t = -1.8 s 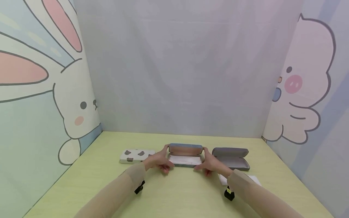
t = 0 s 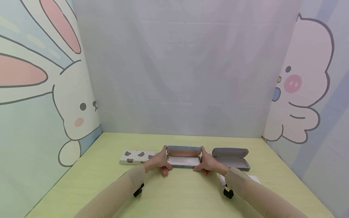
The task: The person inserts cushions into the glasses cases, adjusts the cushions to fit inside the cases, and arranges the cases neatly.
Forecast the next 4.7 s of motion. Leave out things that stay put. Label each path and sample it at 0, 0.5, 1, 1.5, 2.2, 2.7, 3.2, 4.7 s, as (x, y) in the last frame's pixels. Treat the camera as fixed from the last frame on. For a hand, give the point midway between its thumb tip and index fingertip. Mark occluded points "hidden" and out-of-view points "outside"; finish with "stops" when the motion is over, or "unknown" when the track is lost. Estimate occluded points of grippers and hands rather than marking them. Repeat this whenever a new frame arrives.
left hand: (169, 158) (171, 161) (171, 162) (172, 162) (172, 162) (172, 162) (172, 162) (215, 173)
right hand: (196, 160) (196, 163) (196, 163) (196, 163) (196, 163) (196, 163) (196, 164) (256, 169)

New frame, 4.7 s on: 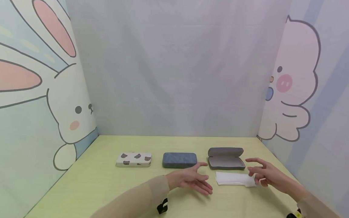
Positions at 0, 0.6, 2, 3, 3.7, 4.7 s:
left hand: (210, 173) (218, 177) (221, 181) (223, 183) (223, 184) (222, 177)
right hand: (250, 167) (257, 180) (254, 182) (253, 183) (255, 184) (255, 177)

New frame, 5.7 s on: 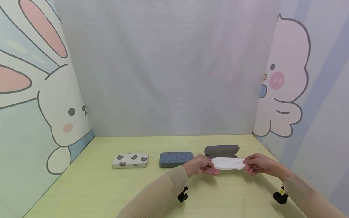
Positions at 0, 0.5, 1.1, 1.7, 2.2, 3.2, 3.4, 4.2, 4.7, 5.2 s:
white folded cushion cloth: (228, 163) (226, 161) (224, 159) (223, 158) (223, 159) stops
left hand: (216, 166) (215, 164) (214, 162) (214, 161) (213, 162) (209, 164) (207, 164) (211, 160) stops
right hand: (247, 166) (244, 164) (241, 162) (239, 160) (239, 161) (239, 162) (239, 162) (238, 159) (236, 161) (237, 162)

